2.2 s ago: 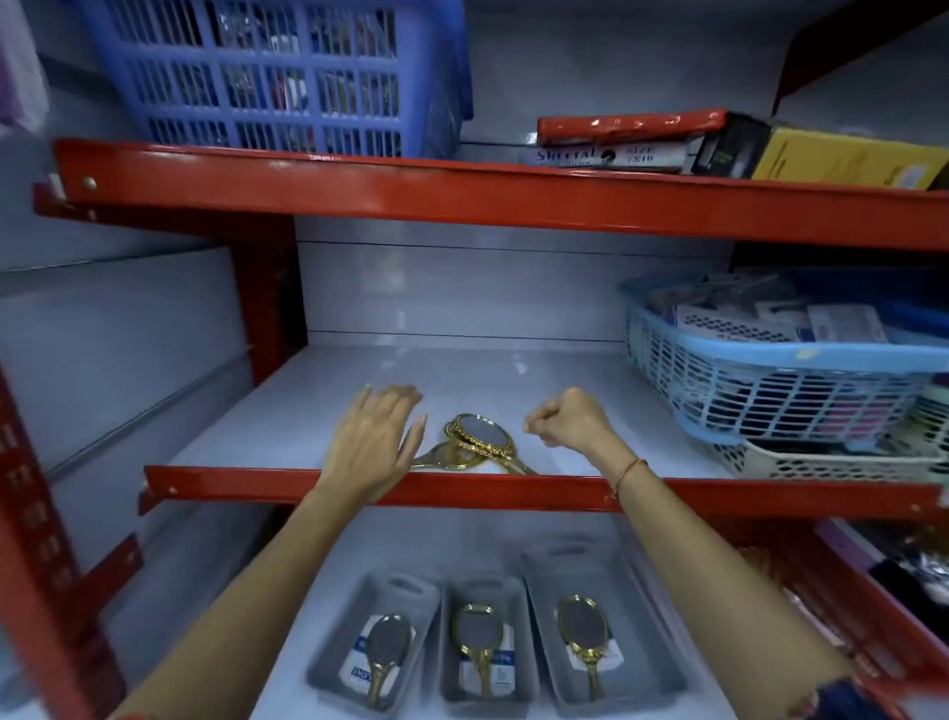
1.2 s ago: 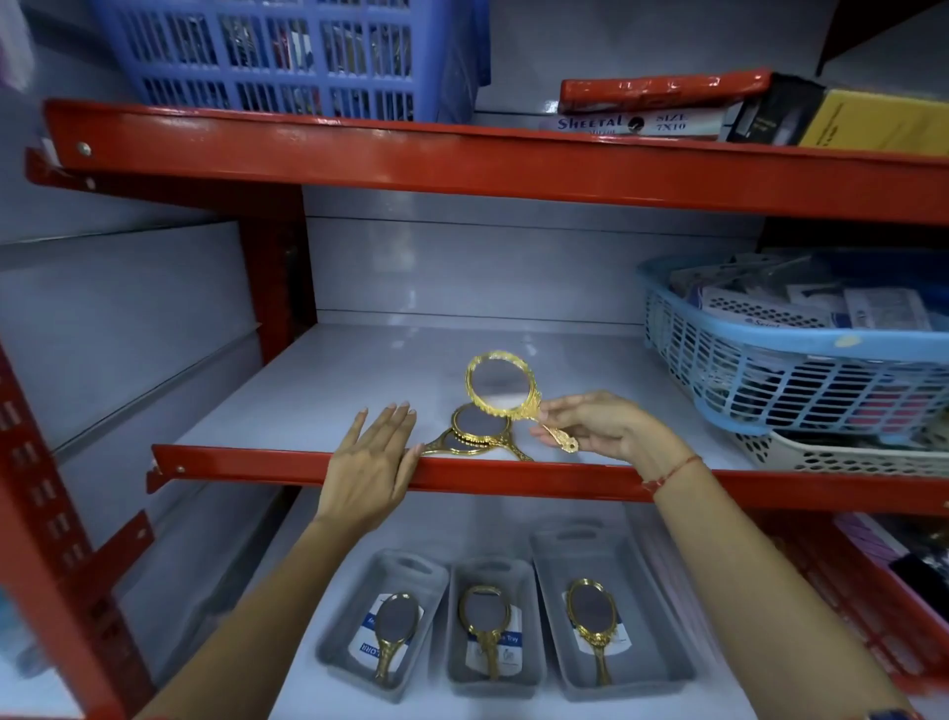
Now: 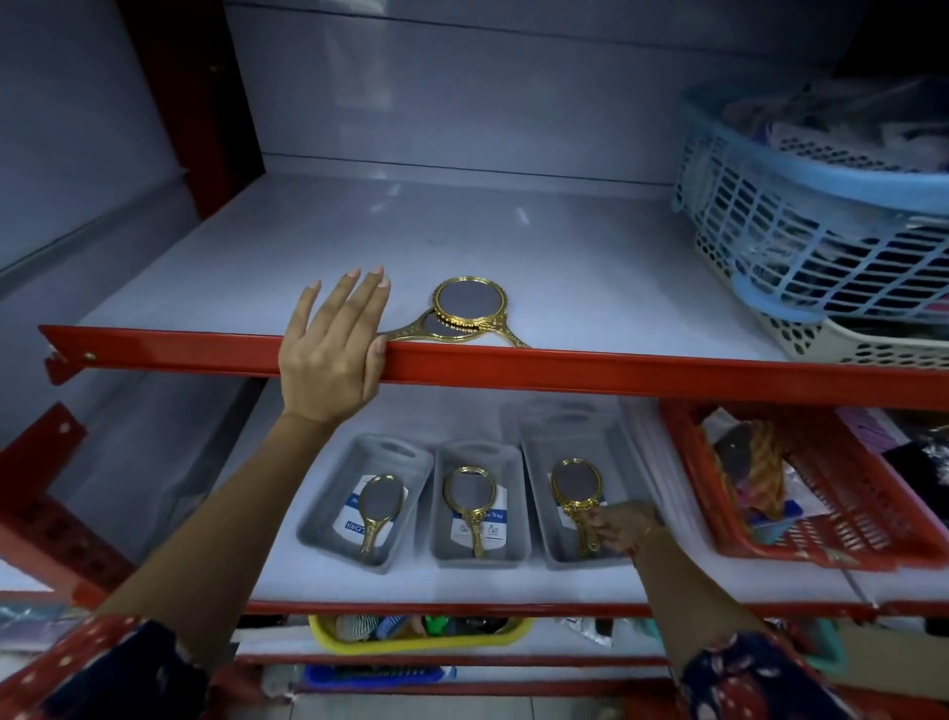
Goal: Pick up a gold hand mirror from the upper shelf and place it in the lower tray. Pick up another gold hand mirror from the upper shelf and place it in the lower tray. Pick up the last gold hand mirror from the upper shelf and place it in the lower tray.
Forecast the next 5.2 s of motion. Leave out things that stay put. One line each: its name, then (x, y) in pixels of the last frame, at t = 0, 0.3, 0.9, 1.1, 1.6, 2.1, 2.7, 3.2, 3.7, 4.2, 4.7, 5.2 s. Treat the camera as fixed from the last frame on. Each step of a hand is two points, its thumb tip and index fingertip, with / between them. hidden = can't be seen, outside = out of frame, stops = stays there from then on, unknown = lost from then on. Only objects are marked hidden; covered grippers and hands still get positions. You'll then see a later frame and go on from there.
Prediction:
ornate oval gold hand mirror: (567, 466) (576, 497) stops
round gold hand mirror: (473, 306) (473, 306) (473, 306) (473, 306) (472, 306) (501, 251) (495, 469) (479, 490) (472, 494) stops

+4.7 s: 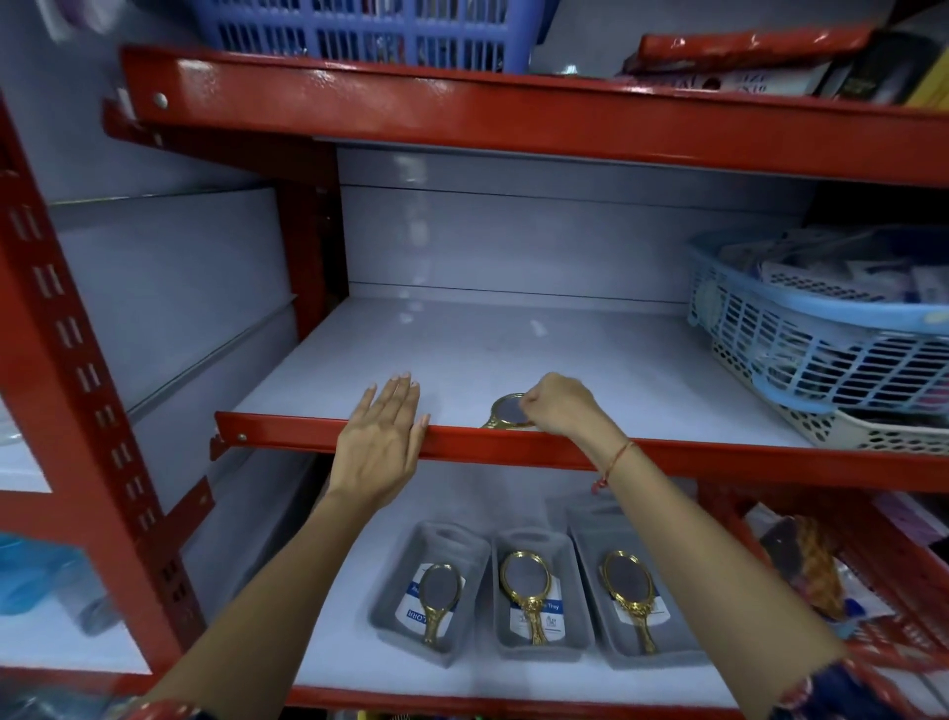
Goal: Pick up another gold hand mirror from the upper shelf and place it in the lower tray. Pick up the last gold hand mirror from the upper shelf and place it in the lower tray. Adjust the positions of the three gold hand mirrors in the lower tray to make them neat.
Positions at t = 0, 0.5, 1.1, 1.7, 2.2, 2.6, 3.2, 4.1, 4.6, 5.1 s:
small oval gold hand mirror: (510, 411) (509, 402) (511, 357) (488, 519) (446, 573) (435, 590) (432, 589) (437, 590) stops
left hand: (422, 408)/(407, 390) (421, 408)/(408, 390) (421, 410)/(408, 389) (417, 414)/(407, 389) (416, 417)/(416, 377) (420, 425)/(419, 377) (425, 541)/(429, 565) (417, 544)/(433, 601) (501, 536)/(521, 569) (514, 559)/(529, 596)
right hand: (535, 402)/(537, 416) (512, 421)/(539, 408) (512, 394)/(512, 385) (492, 572)/(482, 556) (438, 598)/(443, 586) (438, 596)/(440, 590) (438, 574)/(433, 593) (449, 597)/(422, 601) (549, 580)/(543, 577) (550, 601)/(546, 603)

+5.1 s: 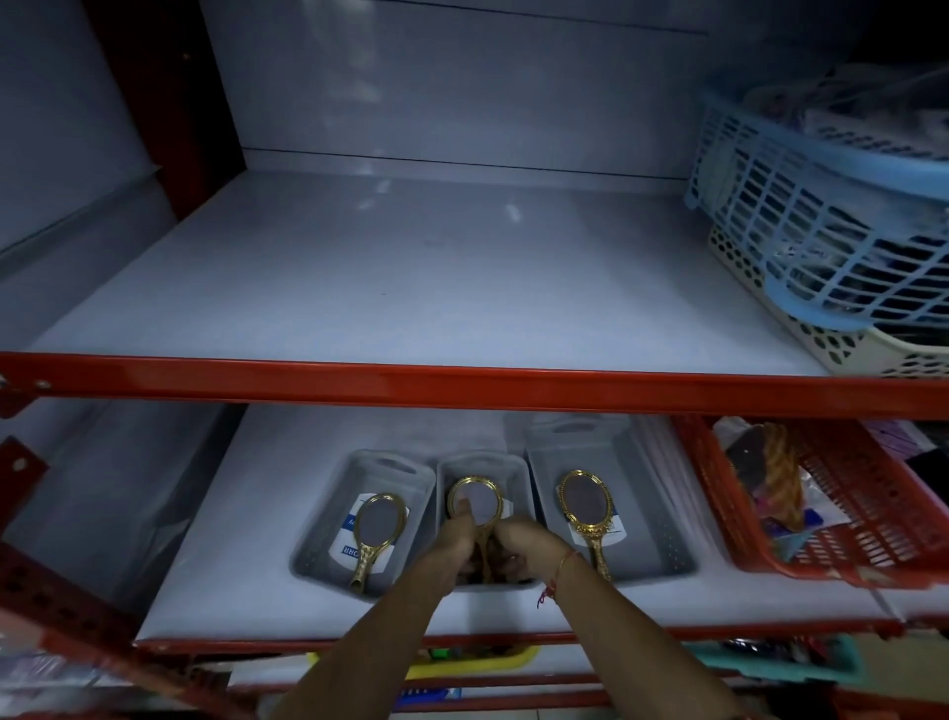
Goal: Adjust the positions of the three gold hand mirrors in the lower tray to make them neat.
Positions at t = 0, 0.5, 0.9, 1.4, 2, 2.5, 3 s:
ornate oval gold hand mirror: (587, 509) (585, 509) (588, 509) (592, 510) (596, 544) stops
large gray plastic tray: (608, 502) (608, 502) (608, 502) (608, 502) (615, 541) (620, 550) (620, 555)
narrow gray plastic tray: (488, 518) (488, 518) (488, 518) (488, 518) (490, 546) (497, 560) (493, 560)
left hand: (459, 492)/(478, 525) (541, 469)/(563, 506) (579, 498)/(606, 546) (557, 511)/(564, 515) (524, 612)/(536, 598) (504, 597)/(511, 575) (356, 615)/(383, 580)
right hand: (498, 537)/(491, 544) (583, 491)/(573, 502) (618, 538)/(608, 545) (614, 552)/(600, 550) (598, 610)/(594, 614) (582, 610)/(576, 609) (482, 641)/(476, 623)

